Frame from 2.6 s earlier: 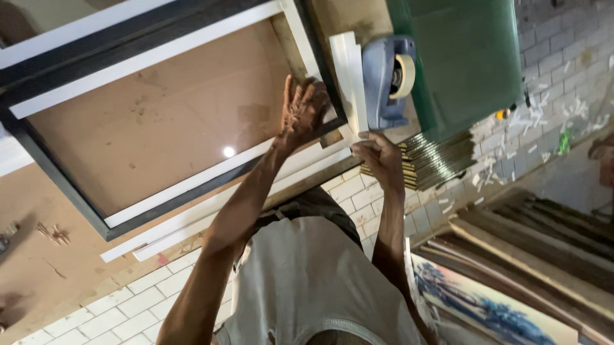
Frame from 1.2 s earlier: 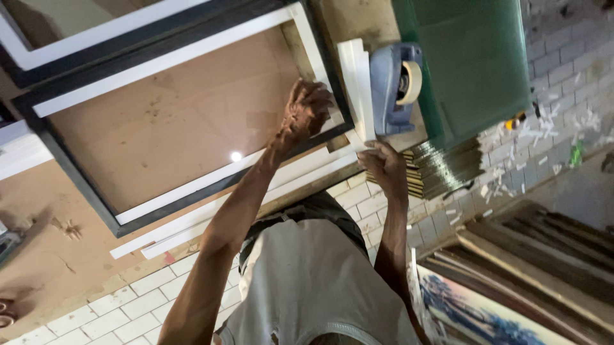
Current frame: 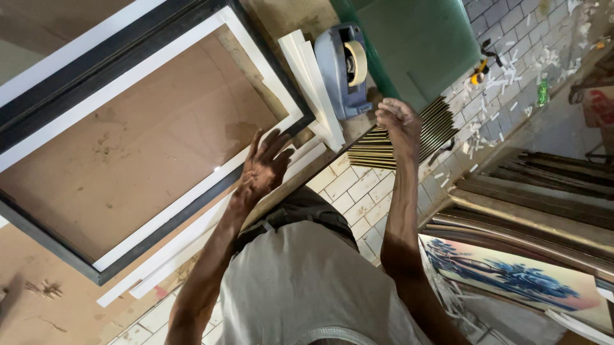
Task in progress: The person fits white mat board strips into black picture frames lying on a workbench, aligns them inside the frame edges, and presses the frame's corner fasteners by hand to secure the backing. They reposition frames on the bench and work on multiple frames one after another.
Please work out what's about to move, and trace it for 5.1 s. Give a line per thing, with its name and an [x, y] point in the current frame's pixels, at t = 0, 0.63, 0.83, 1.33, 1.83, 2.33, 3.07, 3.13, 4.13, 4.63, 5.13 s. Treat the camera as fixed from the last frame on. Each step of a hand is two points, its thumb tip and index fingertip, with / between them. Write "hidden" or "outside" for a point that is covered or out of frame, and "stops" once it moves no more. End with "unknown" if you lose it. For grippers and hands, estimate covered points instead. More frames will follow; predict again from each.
short white mat strip: [313, 90] [313, 90] [313, 90] [313, 90] [309, 75] [299, 85] [304, 67] [309, 71] [271, 110] [257, 119] [259, 124]
left hand: [286, 160]/[290, 150] [208, 155]/[208, 146] [209, 159]/[208, 149] [210, 182]/[209, 173] [226, 172]/[223, 162] [320, 96]/[328, 100] [280, 105]/[295, 99] [284, 118]/[298, 94] [268, 127]/[270, 131] [258, 138]/[258, 139] [265, 135]/[265, 135]
right hand: [381, 115]/[386, 101] [369, 139]/[372, 132] [368, 153]/[372, 142] [352, 170]/[354, 160] [325, 136]/[339, 128] [325, 139]/[327, 136] [301, 93]/[298, 84] [291, 91]/[289, 86] [350, 100]/[347, 95] [359, 121]/[354, 117] [366, 128]/[368, 128]

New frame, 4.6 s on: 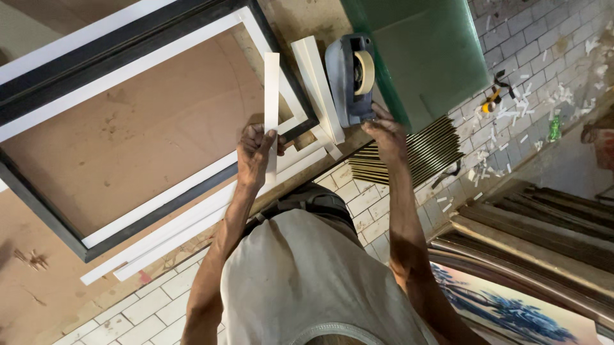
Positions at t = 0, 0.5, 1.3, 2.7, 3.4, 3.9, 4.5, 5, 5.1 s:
short white mat strip: [272, 118] [278, 118] [94, 146] [62, 133] [65, 154] [77, 152] [112, 177] [111, 169] [109, 169]
left hand: [273, 130]/[273, 131] [280, 128]/[279, 128] [117, 178]/[80, 177] [191, 212]/[181, 212] [114, 219]/[95, 214] [121, 225]/[101, 215] [49, 142]/[43, 134] [71, 144]/[65, 140] [69, 145]/[57, 137]
right hand: [368, 125]/[364, 121] [374, 133]/[376, 133] [76, 145]/[46, 79] [9, 117]/outside [21, 141]/outside [43, 133]/outside [34, 142]/outside [64, 113]/[54, 102] [72, 114]/[63, 105]

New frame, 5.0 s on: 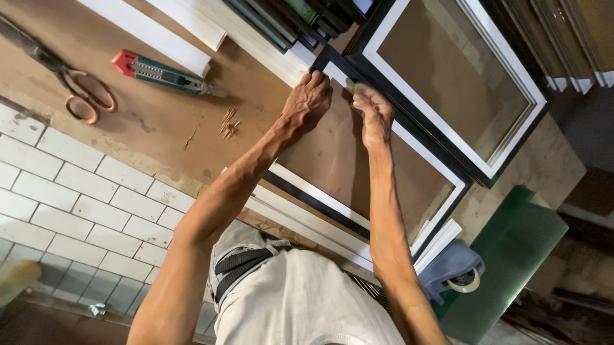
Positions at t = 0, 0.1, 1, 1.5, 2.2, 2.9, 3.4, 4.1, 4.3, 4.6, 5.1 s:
left hand: [323, 98]/[323, 91] [323, 98]/[327, 87] [321, 109]/[325, 97] [326, 106]/[332, 89] [326, 115]/[328, 99] [325, 118]/[324, 100] [326, 119]/[325, 104] [325, 119]/[324, 106] [325, 117]/[324, 104] [326, 117]/[324, 104] [330, 117]/[329, 101]
right hand: [353, 92]/[355, 79] [352, 96]/[353, 84] [349, 100]/[349, 90] [344, 110]/[356, 85] [353, 85]/[349, 80] [348, 92]/[346, 83] [358, 102]/[358, 98] [350, 90]/[348, 84] [347, 89]/[345, 82] [343, 84]/[345, 78] [340, 81]/[342, 72]

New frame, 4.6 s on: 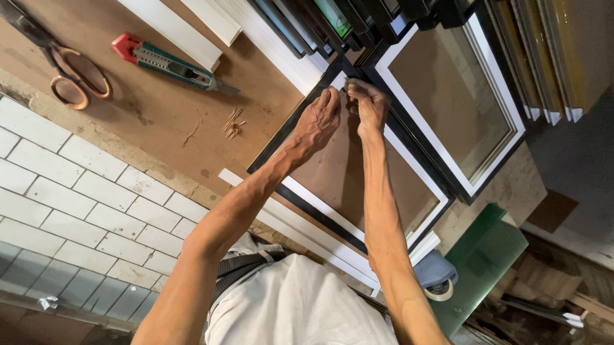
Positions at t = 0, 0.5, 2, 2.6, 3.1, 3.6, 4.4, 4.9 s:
short white mat strip: [303, 124] [303, 124] [301, 127] [302, 129] [301, 128] [295, 130] [281, 138] [281, 138]
left hand: [327, 116]/[326, 103] [331, 117]/[332, 99] [328, 123]/[330, 105] [325, 124]/[329, 106] [321, 126]/[325, 109] [316, 118]/[320, 99] [251, 144]/[267, 133] [206, 162]/[222, 157]
right hand: [348, 85]/[350, 78] [346, 81]/[348, 72] [354, 104]/[353, 89] [343, 98]/[344, 80] [347, 98]/[345, 71] [368, 177]/[366, 157] [383, 312]/[382, 305] [380, 303]/[381, 299]

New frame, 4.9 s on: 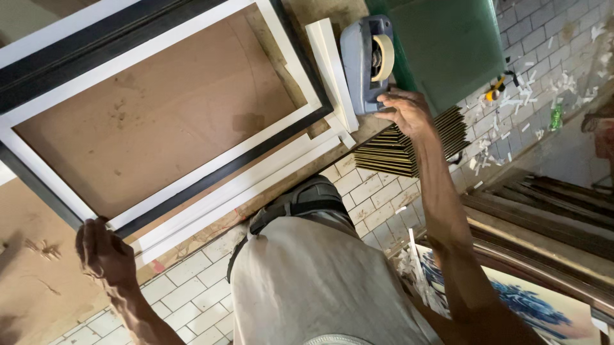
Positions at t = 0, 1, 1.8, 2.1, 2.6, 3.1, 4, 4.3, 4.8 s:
left hand: [101, 237]/[102, 221] [112, 238]/[107, 231] [114, 228]/[119, 219] [119, 226]/[124, 214] [126, 212]/[129, 203] [108, 214]/[113, 205] [113, 222]/[123, 218] [112, 227]/[116, 219] [52, 248]/[72, 223]
right hand: [386, 99]/[383, 94] [380, 113]/[383, 106] [242, 188]/[241, 167] [182, 226]/[201, 173] [140, 229]/[157, 171] [142, 222]/[141, 174] [150, 214]/[159, 191] [154, 215]/[161, 191] [175, 232]/[187, 215]

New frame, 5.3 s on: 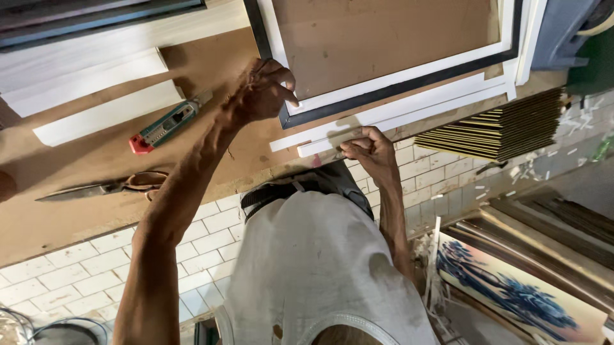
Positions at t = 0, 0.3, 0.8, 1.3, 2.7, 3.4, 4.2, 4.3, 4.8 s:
black picture frame with glass: [384, 29] [384, 29] [384, 29] [384, 29] [384, 29] [379, 13] outside outside outside
short white mat strip: [272, 31] [272, 31] [272, 31] [272, 31] [272, 31] [282, 35] [308, 3] outside outside
left hand: [292, 103]/[294, 106] [288, 104]/[290, 106] [297, 109]/[294, 99] [298, 110]/[293, 97] [297, 127]/[292, 96] [291, 96]/[282, 83] [287, 45]/[282, 59] [279, 16]/[273, 31] outside
right hand: [346, 146]/[350, 135] [341, 142]/[345, 130] [338, 144]/[343, 135] [339, 146]/[343, 136] [344, 149]/[346, 139] [473, 76]/[482, 65] outside outside outside

